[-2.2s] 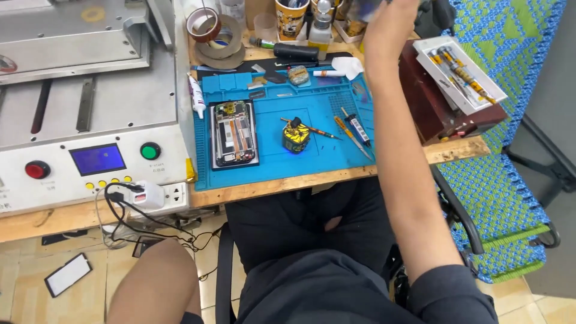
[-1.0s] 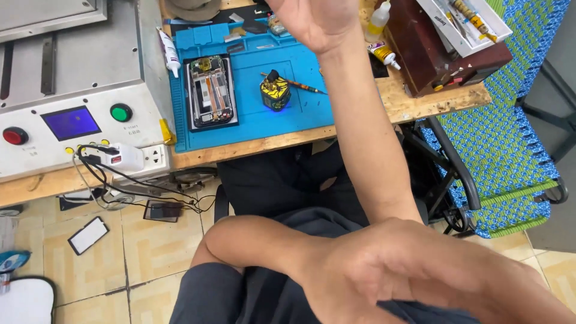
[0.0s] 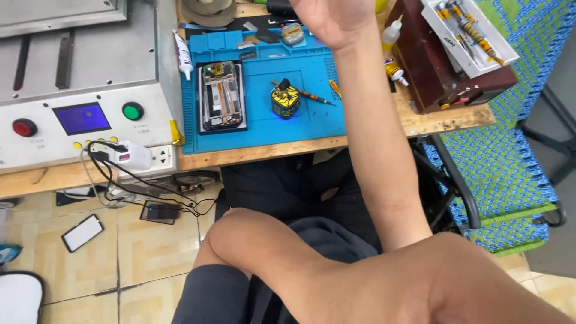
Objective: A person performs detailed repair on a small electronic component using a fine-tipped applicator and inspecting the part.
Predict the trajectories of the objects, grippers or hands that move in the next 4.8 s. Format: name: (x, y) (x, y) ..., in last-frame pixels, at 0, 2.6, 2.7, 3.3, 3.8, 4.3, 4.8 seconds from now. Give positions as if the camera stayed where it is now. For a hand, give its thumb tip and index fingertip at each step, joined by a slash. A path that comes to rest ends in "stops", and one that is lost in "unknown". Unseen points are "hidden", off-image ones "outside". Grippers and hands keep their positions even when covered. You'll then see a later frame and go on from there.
yellow and black taped UV lamp: (285, 100) (297, 64) (302, 48) (310, 56) stops
glue syringe with green needle tip: (346, 90) (346, 90) (347, 90) (349, 86) (351, 83) (352, 160) (362, 170)
tiny thin phone component: hidden hidden hidden hidden hidden (323, 160) (330, 171)
left hand: (228, 142)/(230, 135) (235, 140)/(229, 136) (272, 133)/(268, 126) (285, 112)/(284, 114) (296, 109)/(297, 111) (319, 160)/(320, 153) (327, 180)/(328, 172)
right hand: outside (286, 77)/(306, 39) (294, 59)/(319, 19) (316, 58)/(334, 29) (345, 87)/(355, 74) (336, 160)/(342, 148) (334, 172)/(354, 162)

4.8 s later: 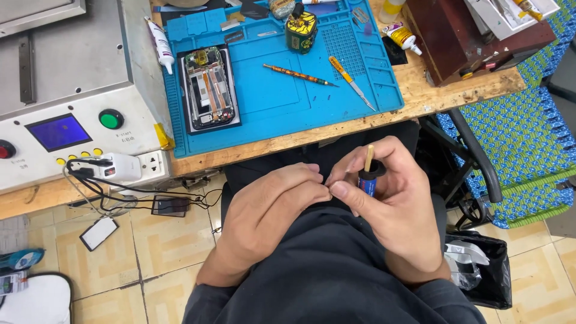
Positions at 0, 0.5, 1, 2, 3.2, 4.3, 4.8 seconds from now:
glue syringe with green needle tip: (368, 180) (373, 198) (454, 215) (418, 265) (412, 270) (415, 272) (414, 266)
tiny thin phone component: (328, 187) (337, 205) (319, 222) (358, 248) (351, 250) stops
left hand: (324, 200)/(326, 188) (336, 210)/(329, 200) (318, 222)/(311, 204) (357, 256)/(360, 233) (354, 255)/(352, 234) stops
right hand: (334, 184)/(357, 170) (345, 199)/(371, 183) outside/(529, 232) outside (526, 322)/outside outside/(530, 317) outside/(517, 307)

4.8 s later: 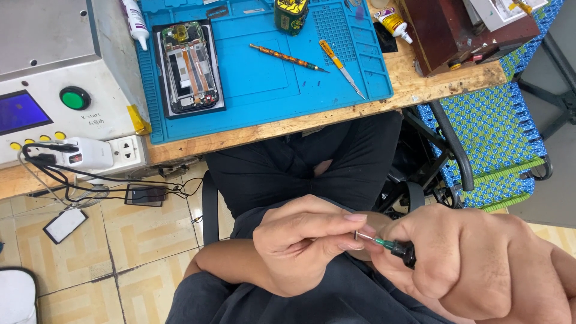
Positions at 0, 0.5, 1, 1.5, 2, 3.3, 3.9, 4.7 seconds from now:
glue syringe with green needle tip: (403, 251) (404, 251) (404, 253) (401, 249) (400, 249) (402, 248) (413, 241) (418, 238)
tiny thin phone component: (356, 235) (356, 234) (356, 233) (354, 231) (353, 231) (355, 230) (361, 225) (360, 223)
left hand: (360, 240)/(357, 220) (361, 240)/(358, 220) (361, 240)/(358, 220) (360, 238)/(356, 218) (359, 237)/(354, 217) (356, 234)/(356, 215) (362, 228)/(360, 211) (361, 226)/(357, 210)
right hand: (536, 315)/(510, 289) (510, 281)/(526, 300) (519, 299)/(540, 320) (548, 303)/(525, 313) (541, 307)/outside (572, 309)/(526, 307) (547, 298)/(546, 319) (563, 294)/(528, 286)

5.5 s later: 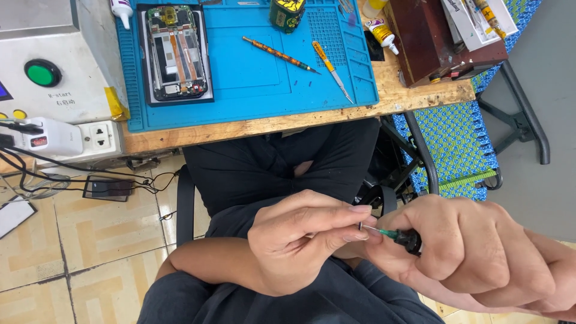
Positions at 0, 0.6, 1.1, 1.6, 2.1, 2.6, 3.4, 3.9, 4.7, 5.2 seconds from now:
yellow and black taped UV lamp: (287, 13) (287, 13) (287, 13) (287, 13) (287, 13) (287, 13) (287, 13) (287, 13) (282, 2) (313, 67)
glue syringe with green needle tip: (408, 239) (407, 236) (412, 229) (411, 232) (410, 235) (407, 234) outside hidden hidden (332, 17)
tiny thin phone component: (361, 225) (362, 225) (361, 217) (360, 215) (364, 218) (363, 217) (276, 154) (282, 157) (276, 147) (272, 111)
left hand: (361, 230)/(359, 212) (366, 234)/(360, 213) (366, 226)/(360, 206) (360, 226)/(355, 196) (362, 227)/(365, 208) (360, 226)/(362, 206) (284, 156)/(266, 144) (291, 161)/(264, 153) (284, 149)/(263, 142) (275, 118)/(263, 105)
right hand: (517, 283)/(508, 298) (508, 277)/(510, 292) (489, 278)/(488, 254) (569, 302)/(511, 291) (525, 276)/(517, 302) (536, 281)/(519, 304) (323, 9)/outside (317, 24)/outside (275, 9)/outside (336, 74)/(318, 31)

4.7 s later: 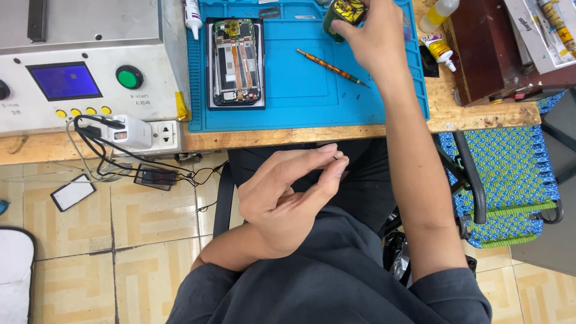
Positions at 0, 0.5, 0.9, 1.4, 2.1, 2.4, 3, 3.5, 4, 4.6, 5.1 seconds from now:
yellow and black taped UV lamp: (345, 16) (373, 82) (364, 90) (365, 97) (359, 97) stops
tiny thin phone component: (337, 157) (330, 121) (327, 108) stops
left hand: (343, 159)/(327, 151) (331, 128)/(323, 115) (330, 114)/(326, 102) stops
right hand: (336, 22)/outside (398, 89)/(381, 46) (383, 103)/(382, 65) (381, 108)/(385, 72) (376, 106)/(380, 73) stops

